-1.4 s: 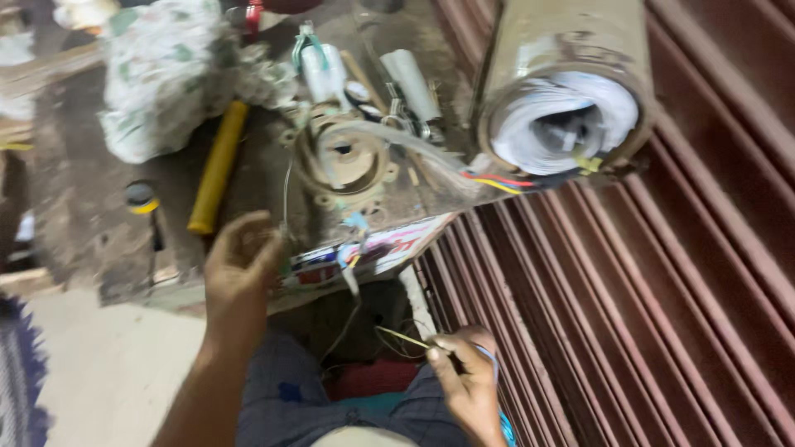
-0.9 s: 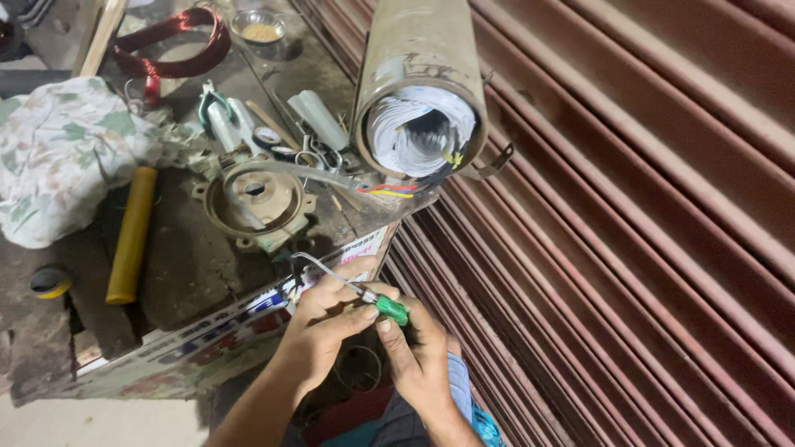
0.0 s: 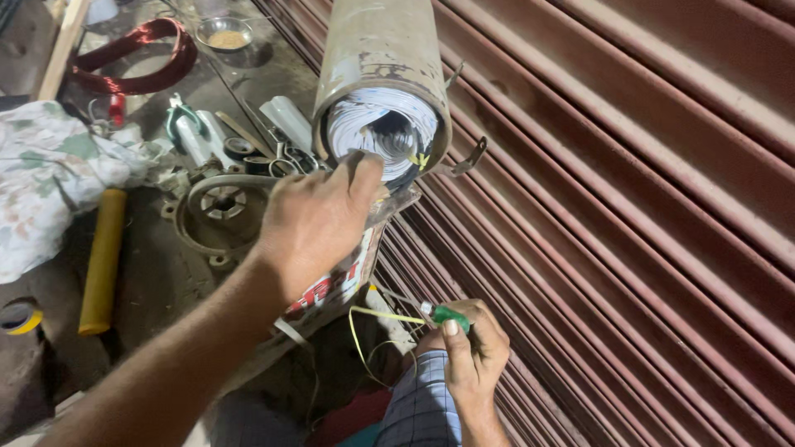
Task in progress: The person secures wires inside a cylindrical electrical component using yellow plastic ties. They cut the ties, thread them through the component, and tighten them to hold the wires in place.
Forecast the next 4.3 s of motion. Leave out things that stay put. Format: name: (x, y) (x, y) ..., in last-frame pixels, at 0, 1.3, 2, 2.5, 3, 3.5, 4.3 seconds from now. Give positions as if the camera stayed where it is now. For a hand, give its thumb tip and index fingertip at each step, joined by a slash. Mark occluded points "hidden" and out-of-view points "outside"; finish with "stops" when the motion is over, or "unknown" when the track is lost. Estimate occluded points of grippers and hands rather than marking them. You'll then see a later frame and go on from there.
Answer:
green-handled hook tool: (435, 312) (435, 315) (438, 280) (437, 274) (440, 273) (435, 269) (419, 288)
yellow plastic tie: (360, 312) (355, 333) (358, 320) (353, 329) (356, 296) (357, 286) (329, 312)
left hand: (369, 189)/(364, 168) (367, 189)/(364, 164) (381, 204)/(384, 158) (354, 179)/(388, 145) (354, 192)/(372, 151) (353, 196)/(369, 155) (349, 197)/(363, 161)
right hand: (449, 317)/(440, 313) (443, 317)/(442, 307) (432, 287)/(446, 274) (441, 270)/(448, 270) (440, 255)/(449, 262) (435, 252)/(445, 260) (412, 257)/(405, 242)

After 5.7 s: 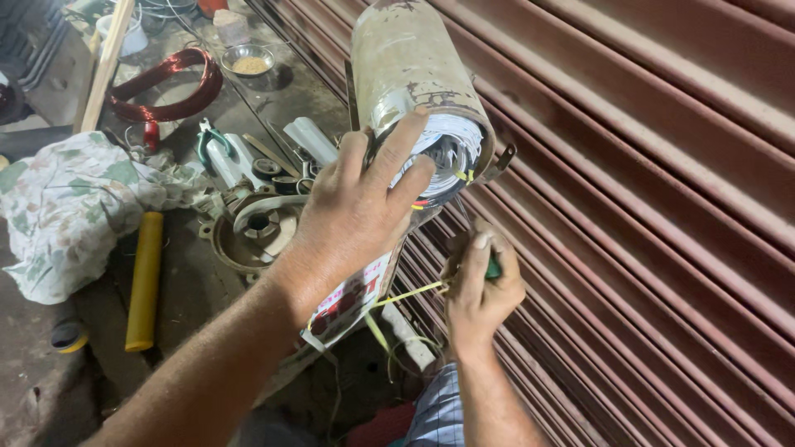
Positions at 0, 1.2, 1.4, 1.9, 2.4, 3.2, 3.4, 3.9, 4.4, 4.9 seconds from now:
green-handled hook tool: (489, 264) (466, 221) (471, 224) (477, 214) (436, 244) stops
yellow plastic tie: (385, 302) (407, 287) (427, 297) (422, 281) (458, 307) (433, 306) (413, 321) (372, 338) (347, 365) (370, 381)
left hand: (398, 200)/(418, 164) (399, 200)/(418, 165) (401, 194)/(416, 162) (411, 210)/(426, 169) (409, 317)/(403, 286) (297, 329)/(297, 314) (255, 339)/(251, 325) (213, 329)/(214, 320) (306, 362)/(304, 356) (354, 391)/(348, 378)
right hand: (483, 237)/(474, 221) (468, 243)/(457, 229) (460, 229)/(471, 213) (459, 217)/(475, 206) (537, 266)/(534, 270) (575, 285)/(576, 299) (545, 290)/(555, 307) (485, 326)/(496, 327) (426, 347)/(422, 334) (387, 384)/(390, 379)

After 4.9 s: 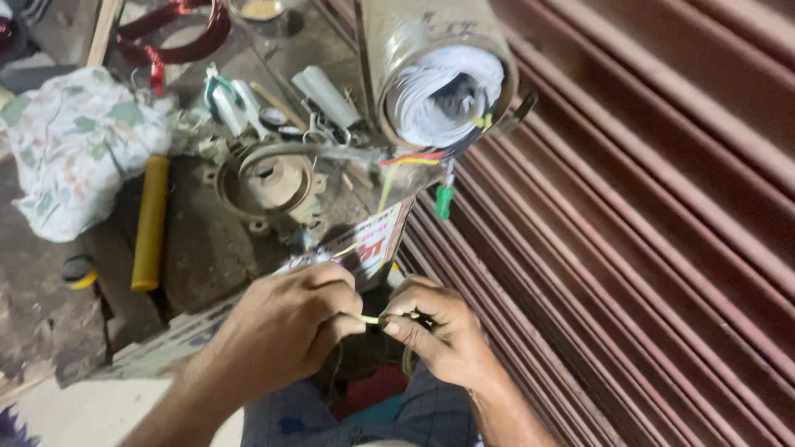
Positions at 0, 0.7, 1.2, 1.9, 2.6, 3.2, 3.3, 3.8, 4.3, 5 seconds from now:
green-handled hook tool: (445, 194) (445, 194) (445, 194) (445, 194) (445, 194) (445, 194) (445, 194) (445, 194) (445, 194) (457, 176)
yellow plastic tie: (370, 320) (413, 271) (428, 282) (425, 292) (426, 271) (434, 278) (434, 275) (427, 299) (426, 258) (470, 159)
left hand: (353, 328)/(349, 315) (416, 296)/(416, 246) (418, 292)/(426, 279) (414, 291)/(421, 282) (418, 282)/(426, 271) (418, 274)/(426, 267) (418, 274)/(426, 267) (420, 276)/(430, 273) (404, 233)/(412, 229) (459, 191)/(465, 194)
right hand: (387, 325)/(390, 321) (425, 301)/(434, 299) (429, 310)/(439, 307) (433, 308)/(441, 310) (427, 295)/(425, 291) (434, 282)/(451, 276) (435, 281)/(453, 281) (432, 290)/(428, 282) (441, 279)/(445, 282) (486, 181)/(498, 200)

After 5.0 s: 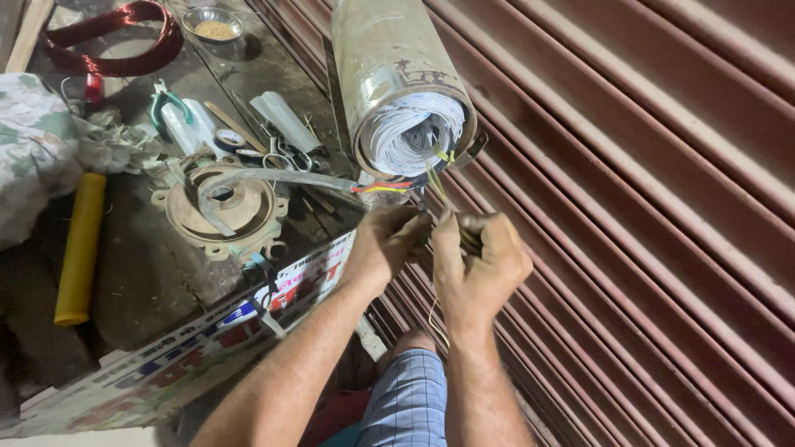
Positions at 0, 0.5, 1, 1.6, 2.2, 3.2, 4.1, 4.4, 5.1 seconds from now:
green-handled hook tool: (421, 206) hidden hidden hidden (398, 229) (397, 212) (414, 200) (416, 238) hidden
yellow plastic tie: (439, 192) (420, 160) (426, 173) (420, 173) (419, 151) (393, 231) (398, 273) (396, 283) (392, 307)
left hand: (423, 220)/(428, 222) (421, 220)/(430, 218) (420, 221)/(430, 214) (417, 220)/(422, 209) (409, 222)/(409, 208) (376, 207)/(388, 216) (410, 217)/(415, 208) (419, 213)/(428, 210) (429, 214)/(436, 206)
right hand: (453, 213)/(463, 230) (421, 177)/(439, 182) (410, 163)/(430, 171) (405, 150)/(424, 158) (402, 157)/(411, 160) (398, 253)/(407, 241) (423, 177)/(438, 182) (411, 153)/(425, 158) (400, 148)/(420, 152)

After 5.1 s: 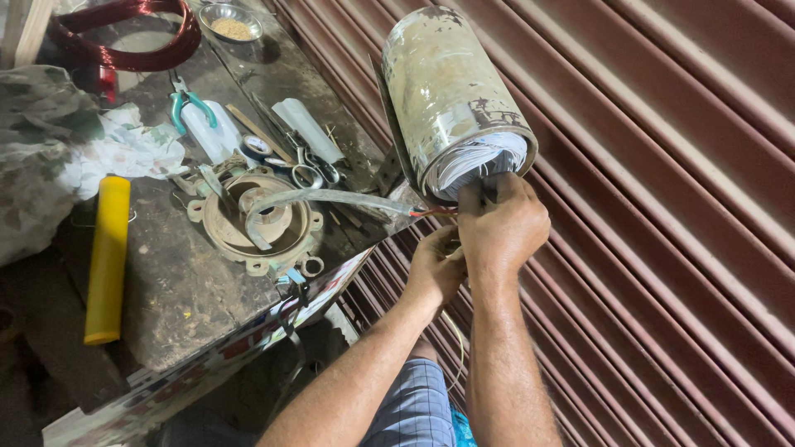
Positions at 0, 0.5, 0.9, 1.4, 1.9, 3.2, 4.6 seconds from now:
green-handled hook tool: hidden hidden (457, 256) hidden hidden (497, 271) (507, 270)
yellow plastic tie: (457, 333) (458, 325) (467, 344) (478, 236) (483, 237) (517, 246) (469, 247)
left hand: (478, 240)/(481, 232) (472, 246)/(476, 234) (462, 264)/(461, 240) (476, 262)/(469, 251) (486, 265)/(479, 258) (533, 289)/(513, 249) (448, 288)/(441, 309)
right hand: (469, 181)/(489, 187) (478, 178)/(487, 182) (485, 190)/(490, 178) (467, 258)/(475, 229) (460, 265)/(477, 237) (474, 262)/(481, 241) (495, 248)/(491, 262)

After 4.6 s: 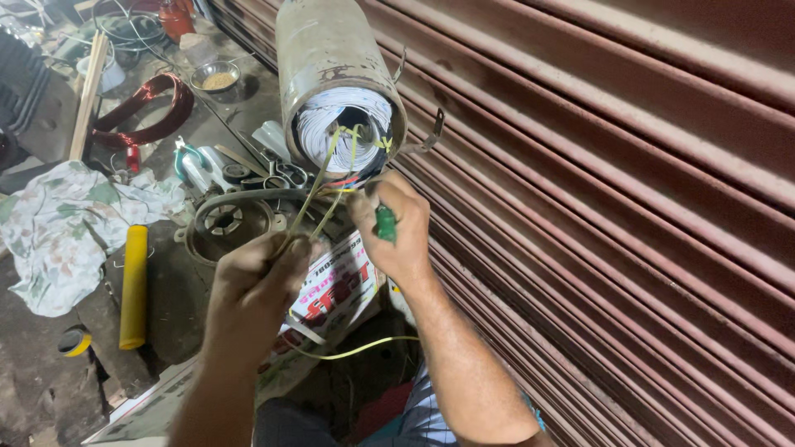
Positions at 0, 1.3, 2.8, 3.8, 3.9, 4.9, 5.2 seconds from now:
green-handled hook tool: (384, 217) (371, 233) hidden hidden hidden (268, 210) (268, 210)
yellow plastic tie: (320, 205) (328, 214) (353, 209) (381, 188) (379, 188) (359, 197) (354, 195)
left hand: (300, 248)/(308, 270) (311, 246)/(321, 241) (331, 187)/(344, 167) (374, 200)/(371, 195) (376, 202)/(372, 195) (372, 219)/(382, 207) (347, 260)/(360, 246)
right hand: (360, 199)/(374, 214) (363, 243)/(371, 237) (401, 214)/(411, 214) (403, 204)/(400, 164) (405, 205)/(398, 170) (370, 280)/(378, 281) (408, 216)/(399, 215)

